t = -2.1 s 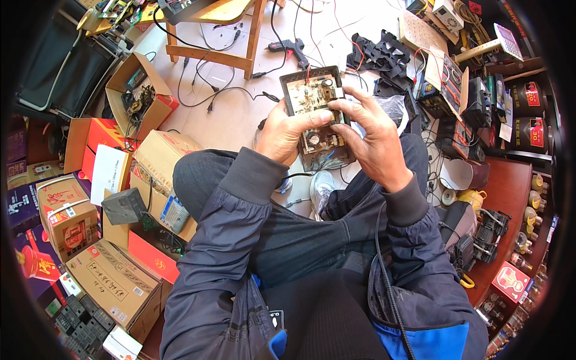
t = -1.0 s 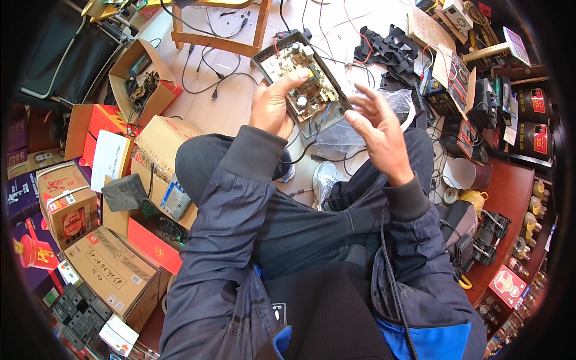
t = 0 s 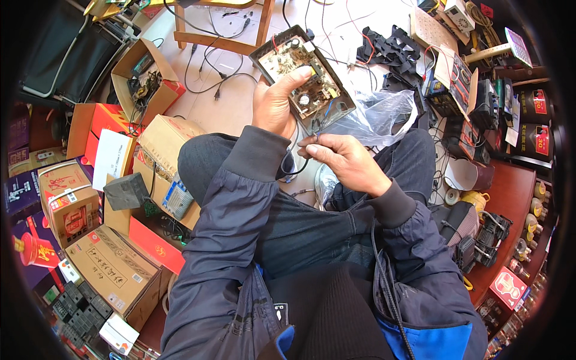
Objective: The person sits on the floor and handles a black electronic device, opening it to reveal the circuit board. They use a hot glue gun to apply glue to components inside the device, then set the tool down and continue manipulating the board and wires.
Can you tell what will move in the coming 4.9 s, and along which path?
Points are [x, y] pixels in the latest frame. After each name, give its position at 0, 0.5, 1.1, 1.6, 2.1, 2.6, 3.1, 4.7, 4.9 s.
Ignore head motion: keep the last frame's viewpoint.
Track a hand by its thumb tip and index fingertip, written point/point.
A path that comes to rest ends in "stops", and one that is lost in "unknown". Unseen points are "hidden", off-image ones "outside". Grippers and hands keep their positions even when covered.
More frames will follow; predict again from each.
open black device case with circuit board: [301, 79] [304, 80] [302, 80] [258, 79] [257, 86] [254, 90] [250, 82] [248, 76] [239, 71]
black and red hot glue gun: [309, 33] [309, 33] [309, 33] [309, 33] [309, 33] hidden hidden hidden [514, 37]
left hand: [305, 72]/[302, 57] [306, 74]/[301, 56] [302, 71]/[300, 57] [249, 73]/[253, 60] [243, 86]/[247, 78] [251, 88]/[251, 88] [250, 81]/[248, 84] [243, 68]/[238, 57] [228, 60]/[226, 50]
right hand: [311, 149]/[303, 148] [310, 151]/[304, 148] [310, 146]/[306, 151] [348, 128]/[346, 113] [322, 70]/[324, 66] [308, 60]/[316, 56] [311, 70]/[321, 70] unknown

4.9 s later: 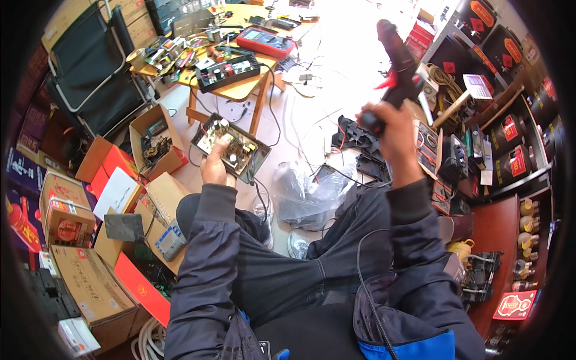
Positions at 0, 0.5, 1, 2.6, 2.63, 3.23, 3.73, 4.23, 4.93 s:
open black device case with circuit board: [230, 147] [215, 155] [238, 166] [249, 170] stops
black and red hot glue gun: [400, 76] [335, 104] [311, 125] [282, 155] stops
left hand: [224, 137]/[224, 130] [215, 148]/[212, 139] [243, 162]/[237, 150] [259, 166]/[249, 145] stops
right hand: [377, 100]/[377, 97] [324, 134]/[323, 118] [327, 175]/[311, 133] [291, 182]/[284, 171] stops

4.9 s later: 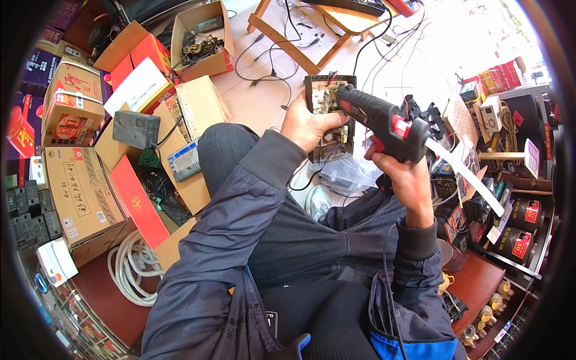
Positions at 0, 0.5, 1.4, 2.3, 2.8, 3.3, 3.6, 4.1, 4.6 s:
open black device case with circuit board: [329, 118] [330, 119] [330, 117] [326, 110] [320, 105] stops
black and red hot glue gun: [391, 128] [391, 128] [399, 130] [416, 140] [392, 166] [389, 161] stops
left hand: [347, 118]/[339, 89] [347, 117]/[340, 92] [346, 114]/[338, 93] [331, 103]/[332, 91] [324, 96]/[325, 85] [326, 96]/[326, 85] stops
right hand: [378, 157]/[376, 140] [377, 157]/[377, 141] [386, 159]/[383, 137] [403, 176]/[402, 142] [381, 196]/[379, 174] [377, 190]/[376, 173] [377, 190]/[377, 173] stops

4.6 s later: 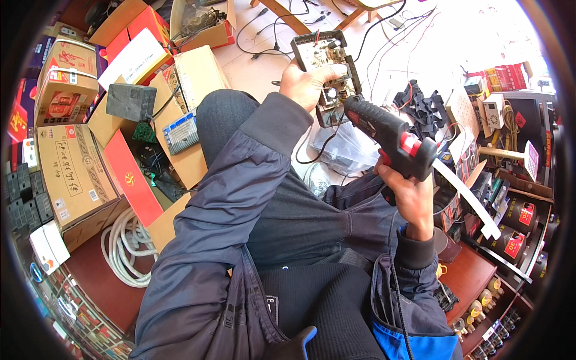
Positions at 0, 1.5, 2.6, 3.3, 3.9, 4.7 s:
black and red hot glue gun: [396, 140] [421, 140] [489, 153] [479, 136] [483, 134] [466, 135]
left hand: [340, 69]/[339, 58] [330, 62]/[331, 58] [325, 63]/[326, 57] [325, 63]/[327, 56] [328, 64]/[328, 57] [338, 69]/[339, 56]
right hand: [383, 168]/[385, 155] [406, 173]/[404, 142] [485, 165]/[480, 136] [475, 150]/[469, 121] [478, 148]/[471, 120] [458, 154]/[446, 122]

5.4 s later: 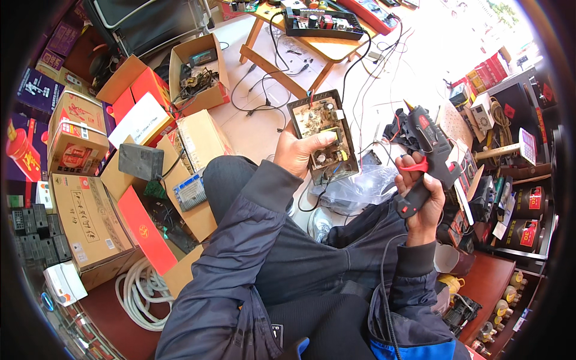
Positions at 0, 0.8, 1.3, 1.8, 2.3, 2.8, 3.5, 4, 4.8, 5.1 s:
open black device case with circuit board: [323, 136] [318, 135] [310, 133] stops
black and red hot glue gun: [434, 155] [426, 156] [386, 172] [382, 167] [380, 169] [375, 172] [377, 174] [380, 177] [375, 173] [380, 177]
left hand: [332, 135]/[330, 115] [324, 131]/[321, 113] [318, 126]/[314, 111] [322, 127]/[313, 113] [322, 126]/[312, 111] [323, 126]/[310, 109] [321, 126]/[310, 110] stops
right hand: [428, 178]/[414, 153] [420, 179]/[406, 157] [376, 197]/[374, 179] [374, 194]/[371, 177] [372, 196]/[371, 179] [366, 198]/[366, 188] [366, 198]/[367, 187] [369, 202]/[368, 190] [364, 198]/[366, 191] [369, 202]/[369, 192]

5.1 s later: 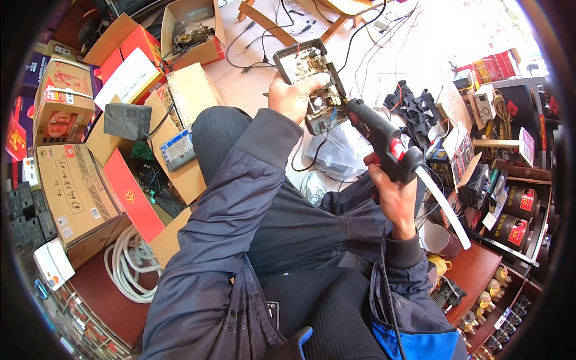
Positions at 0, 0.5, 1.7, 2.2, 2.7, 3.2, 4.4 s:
open black device case with circuit board: [311, 85] [312, 86] [323, 90] [326, 89] [317, 84] [325, 92] [329, 92]
black and red hot glue gun: [387, 141] [416, 140] [416, 100] [414, 101] [440, 120] [423, 114] [403, 103]
left hand: [324, 78]/[315, 63] [320, 78]/[315, 63] [333, 85]/[326, 68] [335, 88]/[333, 67] [317, 72]/[319, 64] [337, 91]/[334, 71] [347, 101]/[334, 72]
right hand: [373, 167]/[374, 157] [395, 168]/[400, 141] [404, 132]/[399, 102] [402, 138]/[394, 106] [428, 150]/[421, 120] [409, 143]/[406, 120] [389, 130]/[391, 122]

